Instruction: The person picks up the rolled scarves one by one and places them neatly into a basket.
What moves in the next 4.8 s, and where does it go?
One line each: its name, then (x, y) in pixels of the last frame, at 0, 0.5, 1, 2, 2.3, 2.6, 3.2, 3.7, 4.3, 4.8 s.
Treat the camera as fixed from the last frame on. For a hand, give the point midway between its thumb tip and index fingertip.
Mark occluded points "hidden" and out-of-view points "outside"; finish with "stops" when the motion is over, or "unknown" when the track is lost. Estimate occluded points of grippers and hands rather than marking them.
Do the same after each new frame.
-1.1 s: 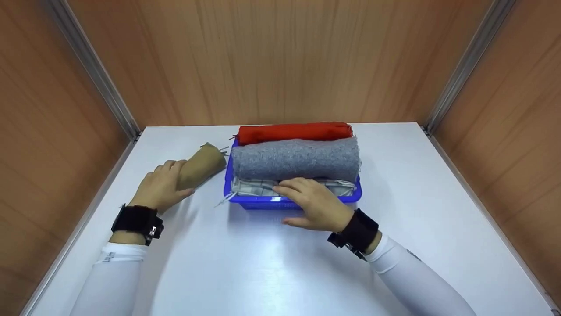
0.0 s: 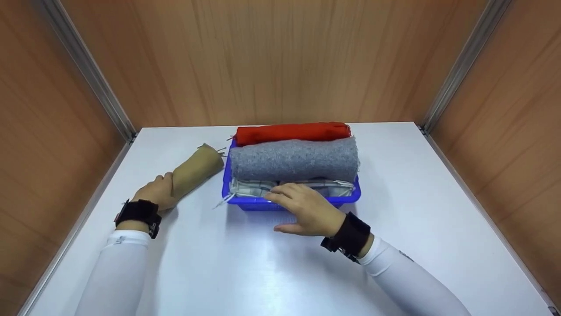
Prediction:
rolled olive scarf: (187, 177) (186, 180) (187, 186) (186, 201) (186, 204) (186, 208) (185, 213) (183, 216) stops
left hand: (167, 188) (164, 198) (162, 204) (161, 210) (159, 211) (158, 213) (156, 218) (156, 219) stops
right hand: (264, 215) (261, 215) (257, 217) (234, 224) (223, 225) (213, 225) (201, 227) (187, 234) (184, 229) (187, 218)

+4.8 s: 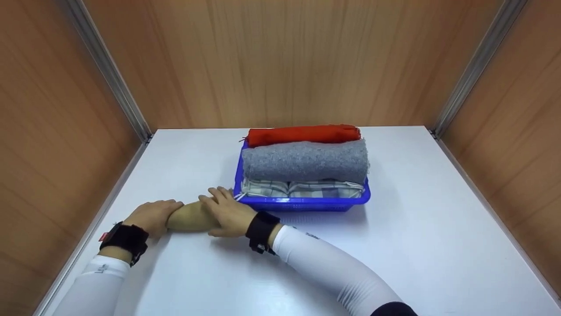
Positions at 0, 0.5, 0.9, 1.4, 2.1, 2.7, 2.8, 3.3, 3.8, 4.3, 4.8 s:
rolled olive scarf: (194, 217) (194, 216) (194, 216) (193, 216) (195, 220) (192, 222) (190, 221) (185, 218) (183, 212) (191, 203) (197, 197)
left hand: (169, 220) (171, 219) (169, 219) (170, 220) (168, 224) (164, 225) (163, 224) (160, 220) (159, 213) (163, 205) (170, 199)
right hand: (200, 216) (203, 214) (206, 214) (208, 217) (213, 222) (211, 225) (210, 225) (204, 226) (201, 222) (211, 213) (218, 207)

